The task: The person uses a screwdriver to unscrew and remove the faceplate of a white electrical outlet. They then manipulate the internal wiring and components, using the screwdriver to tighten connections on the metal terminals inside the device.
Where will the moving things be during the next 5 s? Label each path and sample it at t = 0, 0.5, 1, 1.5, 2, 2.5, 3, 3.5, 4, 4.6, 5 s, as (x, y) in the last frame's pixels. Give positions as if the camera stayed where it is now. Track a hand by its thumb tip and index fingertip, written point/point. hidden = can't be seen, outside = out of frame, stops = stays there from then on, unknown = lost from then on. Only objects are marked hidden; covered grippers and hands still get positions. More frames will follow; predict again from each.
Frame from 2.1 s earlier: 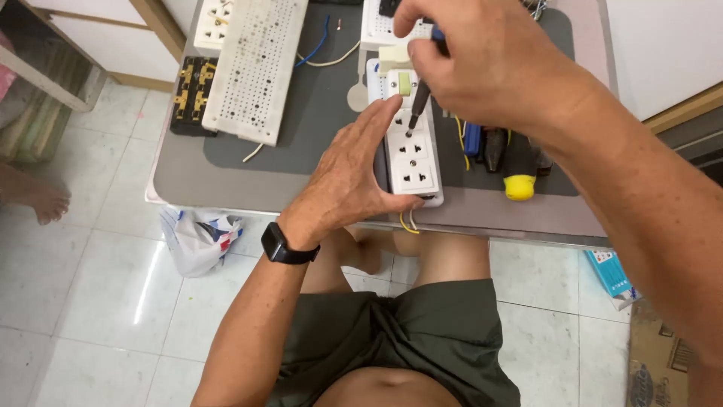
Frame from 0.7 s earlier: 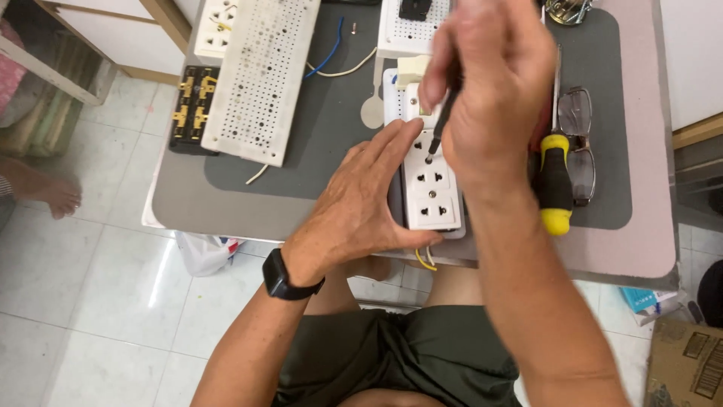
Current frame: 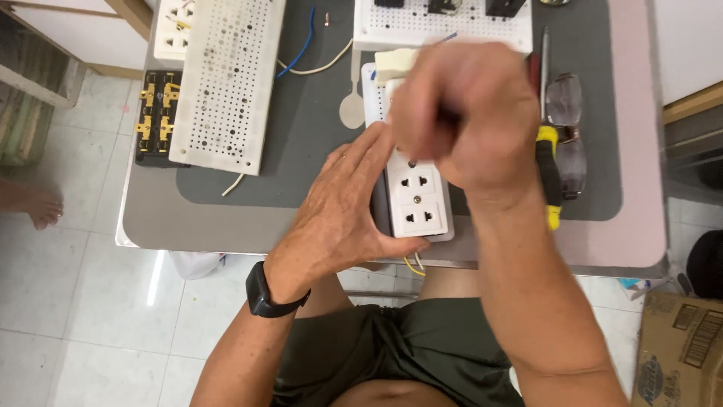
black screwdriver with blue cap: (445, 118) (463, 86) outside (593, 153) hidden hidden hidden hidden hidden hidden hidden
blue-handled screwdriver: (480, 141) (480, 141) (480, 141) (481, 129) (483, 109) (430, 105) (433, 97) (432, 116) (433, 120) (434, 125) (418, 133)
left hand: (424, 248)/(393, 123) (427, 246)/(405, 153) (496, 151)/(502, 112) (500, 141)/(493, 104) (464, 89)/(522, 48) (444, 144)/(384, 158) (430, 141)/(422, 142) (435, 154)/(417, 156) (431, 151)/(424, 146) (417, 255)/(385, 126) (416, 250)/(386, 128)
right hand: (467, 73)/(421, 136) (390, 83)/(348, 58) outside (600, 163)/(602, 159) (500, 165)/(559, 41) (433, 77)/(453, 86) (413, 81)/(438, 60) (408, 93)/(446, 88) (434, 97)/(428, 92) (426, 117)/(394, 78) (412, 137)/(367, 112)

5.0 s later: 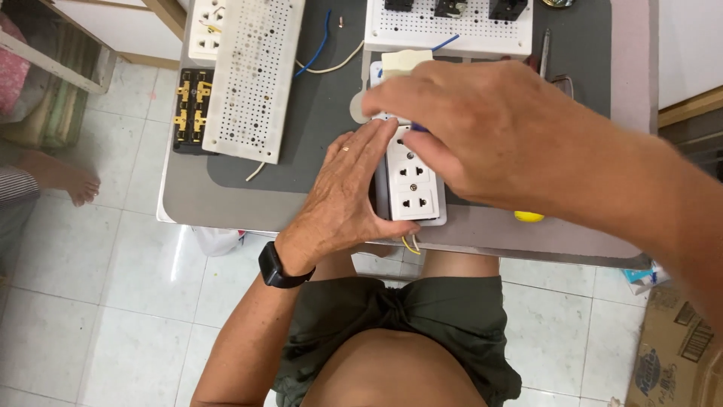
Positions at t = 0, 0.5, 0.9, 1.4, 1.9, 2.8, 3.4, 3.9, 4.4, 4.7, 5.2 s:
blue-handled screwdriver: (419, 127) (425, 123) (429, 132) (418, 142) (441, 125) (417, 131) (420, 125) (427, 126) (417, 140) (425, 131) (432, 132)
left hand: (415, 229)/(390, 122) (415, 231)/(391, 130) (415, 230)/(388, 127) (419, 227)/(391, 130) (417, 227)/(393, 130) (419, 227)/(392, 130) (426, 229)/(397, 125) (430, 228)/(411, 126) (429, 226)/(406, 127) (436, 222)/(422, 130) (440, 223)/(419, 137)
right hand: (408, 132)/(372, 111) (382, 132)/(408, 93) (398, 135)/(406, 107) (412, 145)/(384, 111) (418, 129)/(408, 112) (388, 146)/(373, 89) (420, 125)/(361, 82) (389, 135)/(408, 91) (409, 139)/(383, 119) (410, 125)/(384, 104) (392, 138)/(406, 98)

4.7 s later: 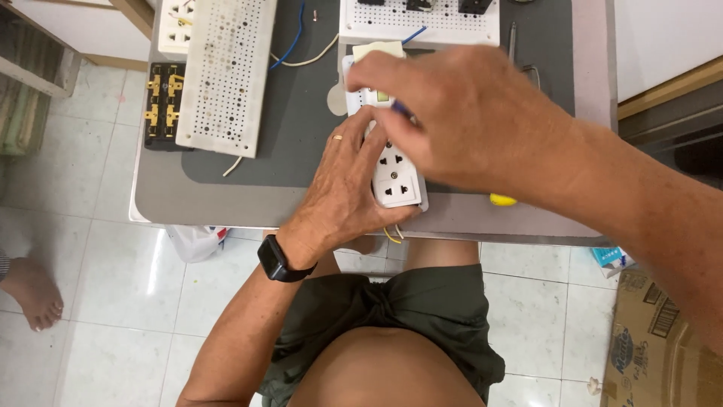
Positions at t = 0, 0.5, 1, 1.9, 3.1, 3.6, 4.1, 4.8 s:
blue-handled screwdriver: (401, 111) (408, 112) (388, 92) (423, 130) hidden hidden hidden (643, 266)
white outlet faceplate: (392, 162) (389, 164) (386, 167) (386, 165) (608, 28) (616, 23) (598, 25) (598, 25)
left hand: (416, 207)/(399, 115) (420, 208)/(396, 122) (421, 211)/(392, 122) (420, 214)/(391, 123) (647, 36)/outside (613, 64)/outside unknown
right hand: (387, 107)/(360, 86) (369, 120)/(381, 80) (399, 125)/(345, 116) (377, 112)/(395, 80) outside unknown

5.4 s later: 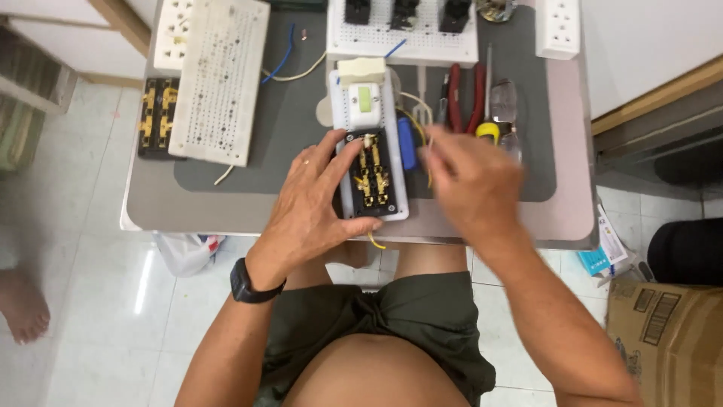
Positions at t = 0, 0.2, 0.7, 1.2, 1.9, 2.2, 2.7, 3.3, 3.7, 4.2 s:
black screwdriver with blue cap: (443, 104) (443, 104) (433, 123) (478, 151) (436, 168) (426, 171) (414, 172) (426, 169) (404, 156) (402, 163)
left hand: (379, 222)/(356, 140) (380, 229)/(352, 134) (383, 229)/(350, 134) (385, 222)/(363, 146) (385, 221)/(365, 145) (385, 222)/(365, 146) (385, 218)/(368, 142) (406, 215)/(374, 139) (403, 216)/(370, 141) (402, 217)/(368, 142)
right hand: (426, 149)/(425, 130) (443, 148)/(441, 130) (435, 171)/(438, 148) (505, 119)/(509, 99) (446, 140)/(446, 124) (433, 139)/(430, 134) (421, 140)/(415, 136) (411, 148)/(397, 148) (395, 139)/(389, 132) (421, 139)/(376, 118)

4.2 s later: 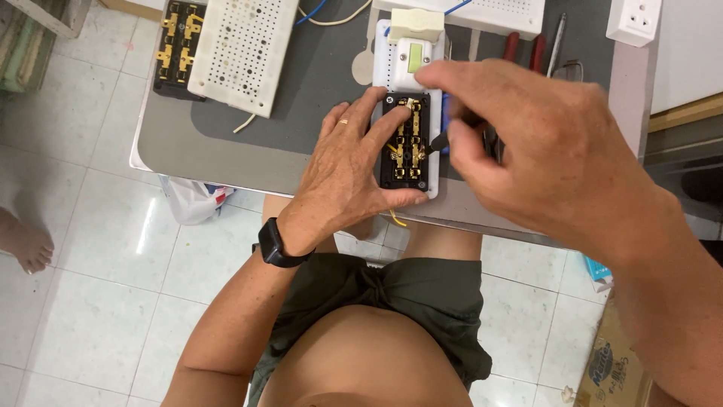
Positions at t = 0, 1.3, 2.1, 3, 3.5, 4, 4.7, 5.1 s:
black screwdriver with blue cap: (447, 136) (467, 137) (466, 129) (445, 132) (443, 141) (446, 142) (471, 122) (451, 156)
left hand: (426, 196)/(405, 109) (429, 195)/(408, 113) (423, 194)/(404, 112) (421, 196)/(401, 112) (420, 196)/(402, 114) (417, 185)/(410, 124) stops
right hand: (474, 112)/(428, 79) (486, 117)/(438, 92) (453, 120)/(437, 85) (473, 117)/(422, 87) (454, 112)/(424, 94) (455, 110)/(437, 90) (429, 115)/(434, 83) (461, 131)/(430, 109)

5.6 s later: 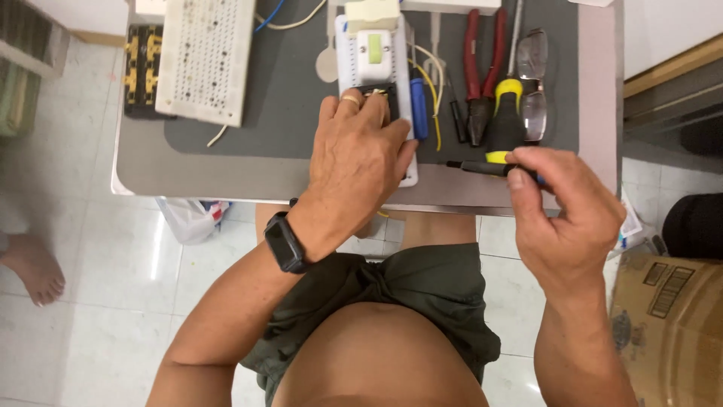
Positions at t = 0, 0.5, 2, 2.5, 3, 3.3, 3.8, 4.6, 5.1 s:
black screwdriver with blue cap: (497, 170) (594, 157) (617, 158) (591, 148) (399, 140) (386, 137) (360, 130) (373, 124) (383, 120)
left hand: (411, 138)/(389, 145) (421, 128)/(405, 137) unknown
right hand: (521, 165)/(516, 158) (636, 154)/(643, 145) (676, 130)/(672, 116) (658, 145)/(630, 146) (398, 102)/(414, 76) (380, 102)/(392, 81) (345, 101)/(340, 83) (356, 102)/(326, 93) (349, 112)/(324, 81)

